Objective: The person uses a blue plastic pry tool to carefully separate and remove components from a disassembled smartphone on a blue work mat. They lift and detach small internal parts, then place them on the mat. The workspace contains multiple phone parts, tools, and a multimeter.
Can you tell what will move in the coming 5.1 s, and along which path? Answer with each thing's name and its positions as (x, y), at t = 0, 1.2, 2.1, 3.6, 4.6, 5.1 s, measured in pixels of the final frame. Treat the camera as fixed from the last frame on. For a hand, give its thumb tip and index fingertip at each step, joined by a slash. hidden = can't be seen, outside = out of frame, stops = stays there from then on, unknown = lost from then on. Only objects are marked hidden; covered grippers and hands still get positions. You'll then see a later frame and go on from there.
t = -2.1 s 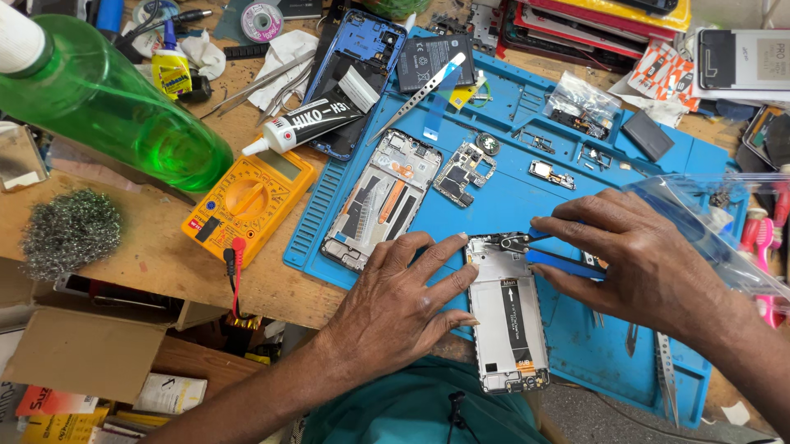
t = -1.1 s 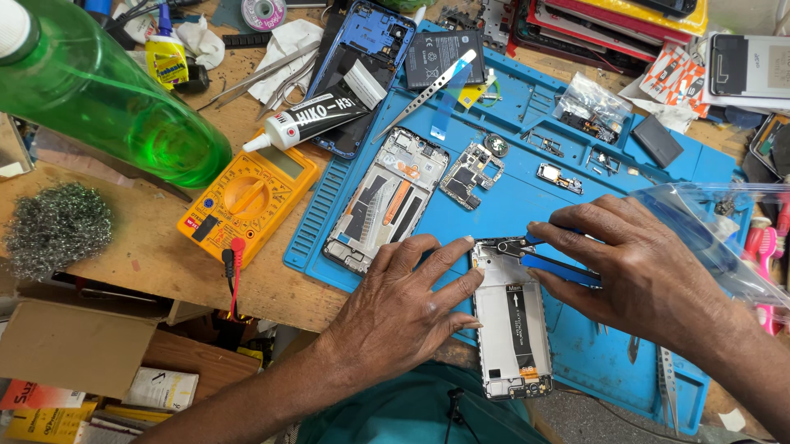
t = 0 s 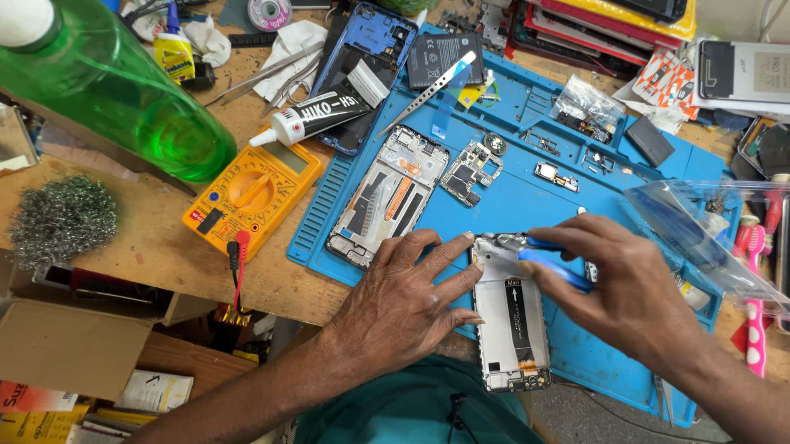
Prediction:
blue-handled flush cutters: (541, 257) (539, 252) (536, 256) (535, 257) (649, 287) (618, 337)
silver phone frame with black flex cable: (511, 312) (511, 311) (513, 314) (511, 311) (508, 305) (472, 325)
left hand: (471, 325)/(475, 274) (474, 320)/(476, 272) (474, 323)/(475, 274) (475, 319)/(475, 271) (485, 402)/(523, 352) (434, 351)/(459, 356)
right hand: (530, 271)/(535, 233) (543, 278)/(528, 229) (535, 274)/(526, 232) (530, 278)/(526, 234) (633, 300)/(656, 254) (603, 355)/(633, 312)

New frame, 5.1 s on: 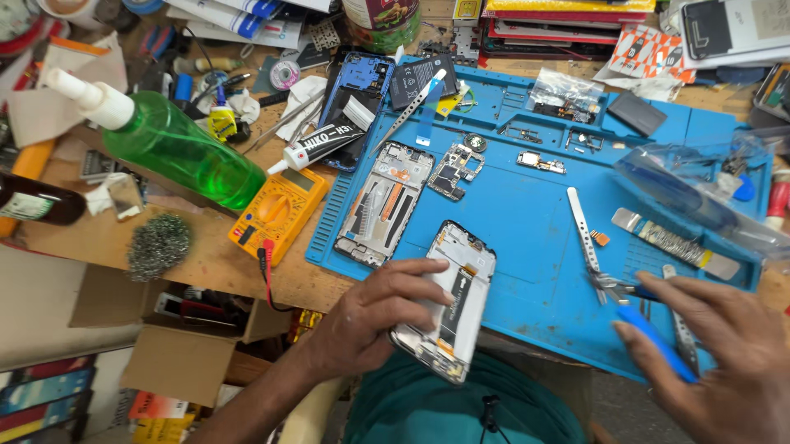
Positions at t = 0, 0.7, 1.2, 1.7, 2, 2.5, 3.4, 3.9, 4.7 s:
blue-handled flush cutters: (636, 311) (616, 286) (632, 310) (665, 333) (657, 322) (502, 290) (497, 287) stops
silver phone frame with black flex cable: (447, 301) (486, 312) (506, 307) (507, 308) (515, 266) (499, 269) stops
left hand: (418, 328)/(430, 326) (471, 366)/(492, 355) (492, 370)/(531, 323) (455, 290)/(536, 228) (477, 314)/(488, 209) (438, 293)/(441, 224) (437, 295)/(442, 225) (437, 295)/(442, 225) (443, 294)/(449, 220)
right hand: (623, 332)/(647, 282) (603, 310)/(630, 260) (618, 327)/(643, 281) (648, 350)/(679, 311) (634, 342)/(668, 298) (497, 310)/(498, 261) (495, 309)/(494, 266) (495, 309)/(494, 267) (490, 314)/(496, 272)

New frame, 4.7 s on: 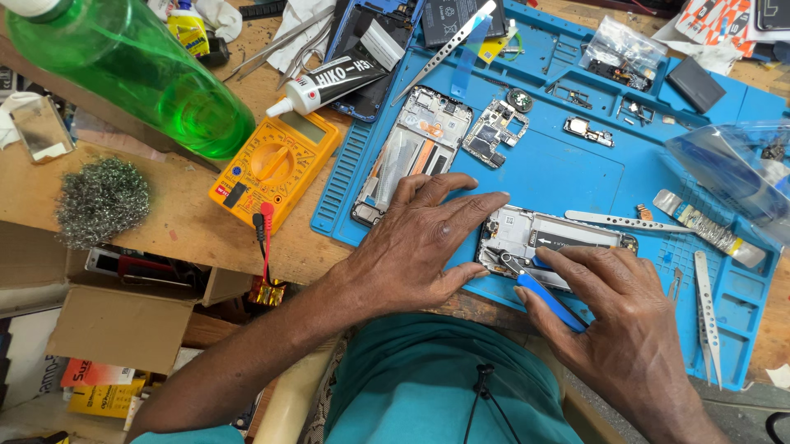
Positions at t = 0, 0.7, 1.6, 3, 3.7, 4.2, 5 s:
silver phone frame with black flex cable: (555, 250) (559, 245) (558, 239) (558, 240) (554, 233) (557, 241) (558, 243)

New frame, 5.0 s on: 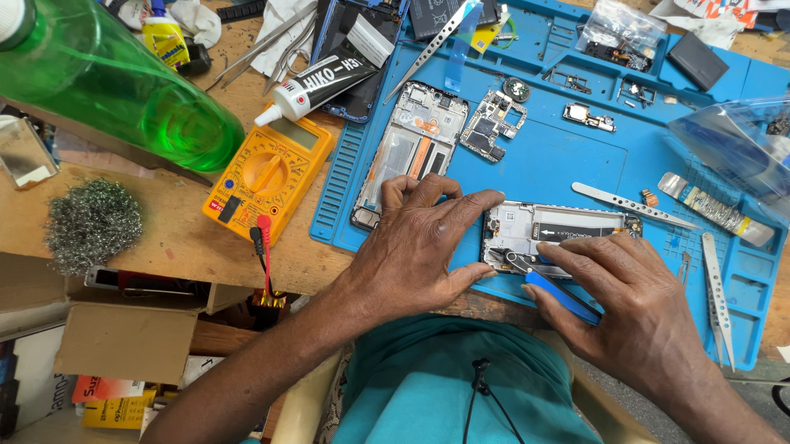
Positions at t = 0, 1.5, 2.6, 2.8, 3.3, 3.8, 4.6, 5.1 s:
blue-handled flush cutters: (542, 275) (544, 263) (541, 273) (541, 274) (541, 263) (548, 263) (558, 299) (557, 288)
silver phone frame with black flex cable: (560, 242) (557, 239) (557, 242) (557, 242) (556, 245) (555, 241) (560, 212) (560, 214)
left hand: (487, 279)/(496, 196) (486, 276)/(496, 191) (487, 278)/(496, 193) (486, 277)/(495, 193) (483, 278)/(494, 196) (487, 282)/(491, 197) (492, 268)/(501, 241) (493, 270)/(499, 241)
right hand: (538, 294)/(548, 253) (534, 282)/(544, 242) (535, 295)/(538, 237) (536, 297)/(538, 239) (543, 288)/(541, 242) (543, 287)/(550, 236) (550, 318)/(566, 269) (553, 312)/(556, 261)

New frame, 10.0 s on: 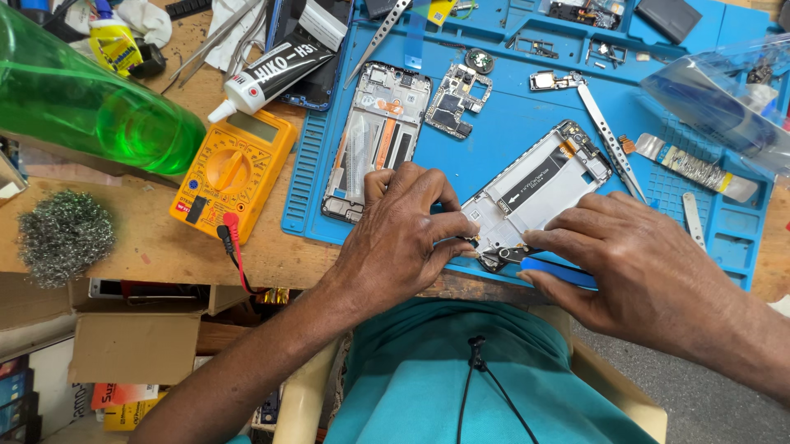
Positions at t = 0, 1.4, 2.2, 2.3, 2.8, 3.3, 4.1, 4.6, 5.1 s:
blue-handled flush cutters: (538, 261) (551, 277) (559, 274) (559, 273) (546, 269) (544, 264) (530, 266) (545, 267) (544, 256)
right hand: (540, 281)/(537, 245) (539, 292)/(543, 261) (555, 298)/(556, 237) (552, 298)/(554, 241) (547, 293)/(540, 243) (544, 286)/(539, 243) (553, 289)/(526, 253) (552, 291)/(541, 243) (549, 278)/(531, 229)

